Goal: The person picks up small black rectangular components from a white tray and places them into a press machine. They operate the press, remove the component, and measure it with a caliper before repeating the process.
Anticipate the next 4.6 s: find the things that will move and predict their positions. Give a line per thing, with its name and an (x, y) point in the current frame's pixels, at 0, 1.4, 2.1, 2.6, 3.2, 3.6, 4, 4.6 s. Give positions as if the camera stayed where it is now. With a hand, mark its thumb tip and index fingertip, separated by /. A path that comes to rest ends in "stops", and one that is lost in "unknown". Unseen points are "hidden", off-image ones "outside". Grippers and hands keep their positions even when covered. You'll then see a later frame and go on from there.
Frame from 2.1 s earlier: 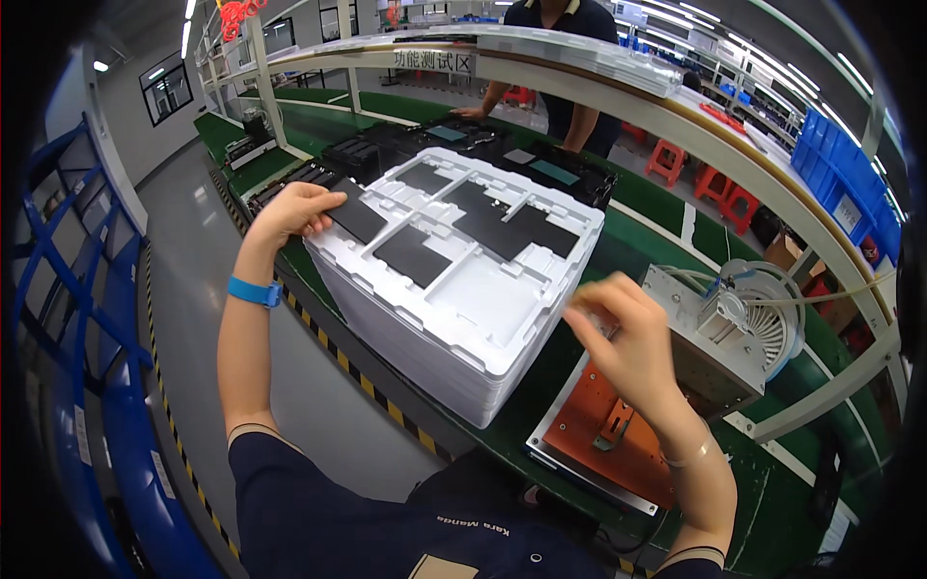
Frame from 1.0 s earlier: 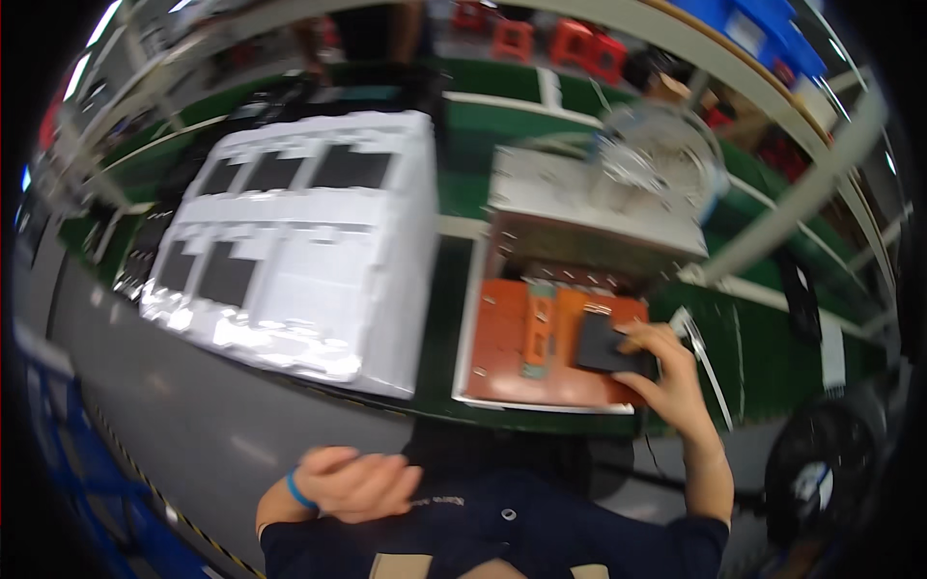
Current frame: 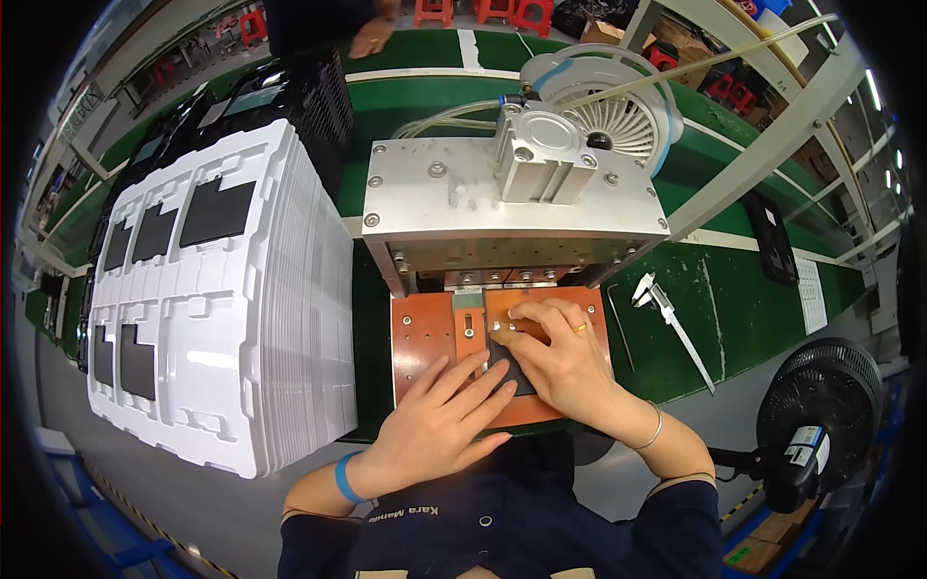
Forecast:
black rectangular component: (510, 365) (511, 328) (511, 330) (510, 326) (518, 362) (509, 379) (528, 389) (177, 348)
left hand: (500, 438)/(507, 389) (514, 428)/(509, 360) (512, 422)/(506, 361) (505, 409)/(508, 352) (495, 378)/(494, 345) (480, 384)/(484, 359) (498, 400)/(497, 375) (147, 359)/(126, 327)
right hand: (523, 352)/(505, 330) (532, 367)/(536, 335) (532, 368)/(537, 337) (532, 359)/(537, 332) (533, 381)/(534, 319) (500, 319)/(492, 317) (584, 273)/(584, 269) (544, 341)/(547, 327)

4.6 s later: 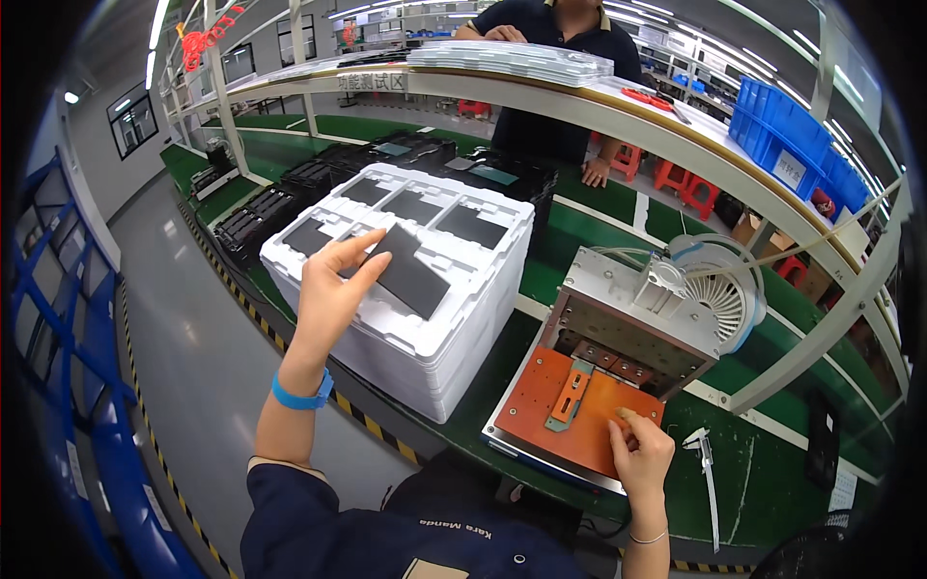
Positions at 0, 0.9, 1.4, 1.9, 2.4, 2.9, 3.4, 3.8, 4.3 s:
white plastic tray: (401, 249) (405, 242) (395, 237) (389, 217) (240, 191) (271, 277) (289, 301) (282, 308) (282, 308)
black rectangular component: (307, 237) (307, 237) (307, 237) (291, 215) (192, 248) (262, 310) hidden hidden hidden
black rectangular component: (407, 272) (417, 284) (417, 284) (419, 282) (297, 180) (291, 280) hidden hidden hidden
left hand: (382, 260)/(378, 234) (325, 204)/(320, 214) (327, 173)/(316, 195) (309, 156)/(318, 164) (171, 220)/(183, 219) (229, 293)/(235, 295) (292, 303)/(298, 306) (308, 178)/(304, 165) (379, 199)/(380, 196)
right hand: (615, 424)/(622, 414) (403, 370)/(402, 342) (410, 372)/(403, 339) (456, 334)/(490, 277) (469, 330)/(493, 276) (485, 327)/(504, 275) (478, 329)/(498, 281) (484, 239)/(503, 219) (469, 254)/(500, 234)

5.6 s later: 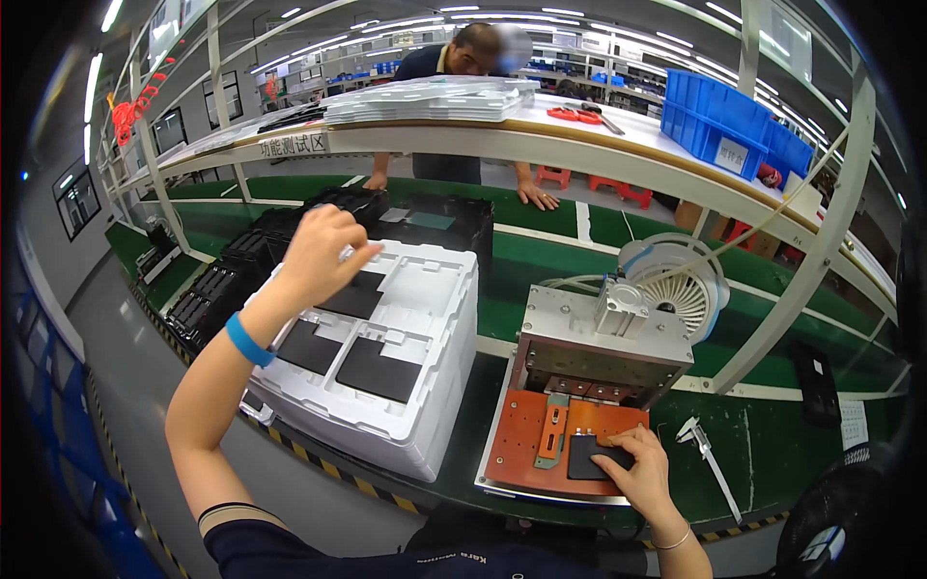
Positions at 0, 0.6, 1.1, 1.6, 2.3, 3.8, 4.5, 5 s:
black rectangular component: (597, 459) (587, 457) (577, 458) (574, 460) (586, 424) (580, 430) stops
left hand: (381, 254)/(359, 256) (546, 517)/(554, 488) (553, 523)/(565, 478) (555, 520)/(564, 476) (564, 491)/(572, 440) unknown
right hand: (597, 464)/(608, 445) (583, 482)/(589, 453) (587, 456)/(582, 438) (584, 457)/(578, 435) (592, 458)/(599, 434) (588, 464)/(597, 441) stops

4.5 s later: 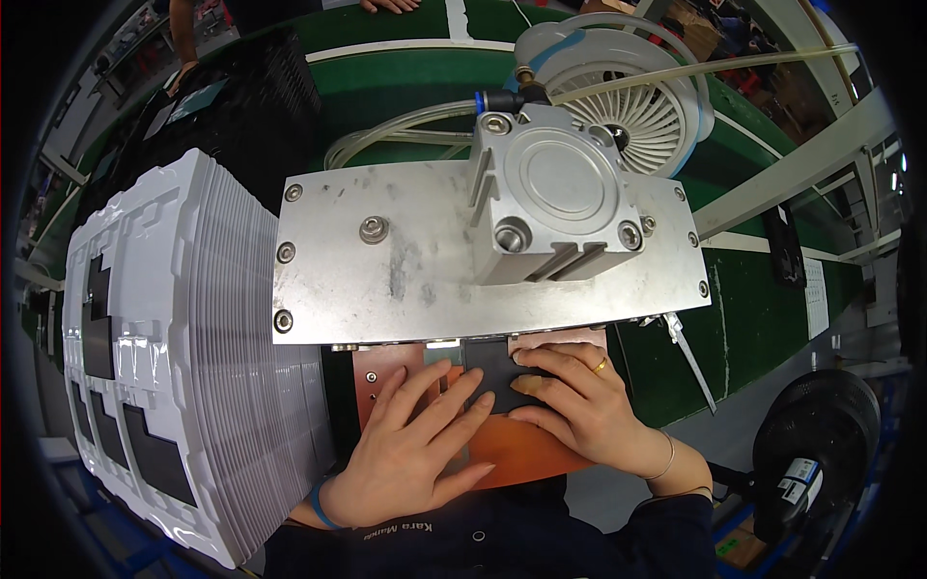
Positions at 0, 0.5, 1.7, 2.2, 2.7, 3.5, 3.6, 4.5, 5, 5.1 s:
black rectangular component: (492, 373) (495, 375) (540, 412) (479, 517) (413, 450) (407, 446) (405, 442) (416, 454) (438, 452) (440, 449)
digital caliper: (678, 337) (678, 337) (678, 337) (678, 337) (678, 337) (683, 348) (687, 352) (708, 368) (611, 474) (616, 469)
left hand: (481, 469)/(487, 405) (484, 467)/(486, 406) (467, 456)/(481, 411) (456, 498)/(471, 472) (426, 450)/(427, 419) (419, 443)/(421, 415) (418, 441)/(419, 413) (432, 444)/(429, 415) (453, 447)/(459, 430) (457, 446)/(462, 428)
right hand: (516, 417)/(524, 387) (518, 417)/(525, 389) (549, 417)/(563, 386) (559, 466)/(553, 465) (665, 333)/(675, 321) (664, 357)/(676, 348) (666, 360)/(679, 351) (675, 358)/(690, 363) (578, 417)/(628, 387) (579, 416)/(627, 386)

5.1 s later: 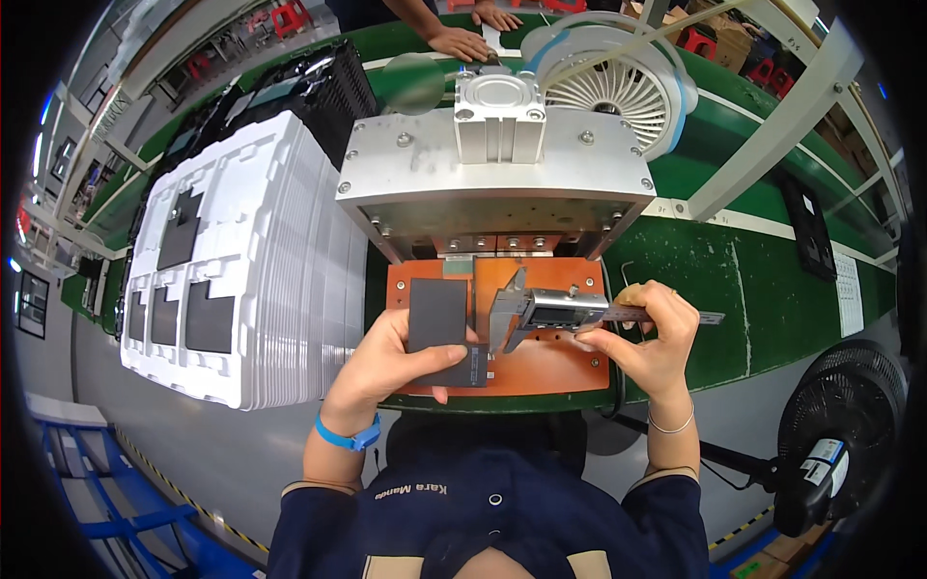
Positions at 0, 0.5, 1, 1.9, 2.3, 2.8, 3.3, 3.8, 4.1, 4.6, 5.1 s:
black rectangular component: (442, 331) (439, 332) (439, 331) (432, 328) (308, 424) (169, 223) (161, 225) (151, 227) stops
black rectangular component: (177, 243) (177, 243) (177, 243) (177, 243) (177, 243) (177, 243) (177, 243) (183, 235) (153, 261) (530, 340) (531, 347)
digital caliper: (568, 310) (558, 315) (559, 316) (553, 326) (696, 282) (678, 295) (678, 303) stops
left hand: (462, 350)/(469, 340) (460, 352)/(470, 342) (460, 348)/(469, 341) (461, 346)/(471, 336) (322, 422)/(337, 393) (148, 248)/(161, 209) (180, 260)/(180, 214) (202, 255)/(203, 217) (188, 293)/(177, 241) (556, 378)/(577, 337) (521, 373)/(529, 334)
right hand: (574, 337)/(619, 312) (567, 339)/(611, 314) (566, 337)/(611, 315) (565, 347)/(609, 318) (692, 307)/(717, 293) (682, 308)/(700, 311) (676, 315)/(695, 309) (674, 316)/(692, 312) (686, 313)/(704, 304) (671, 319)/(684, 308) (548, 372)/(557, 328)

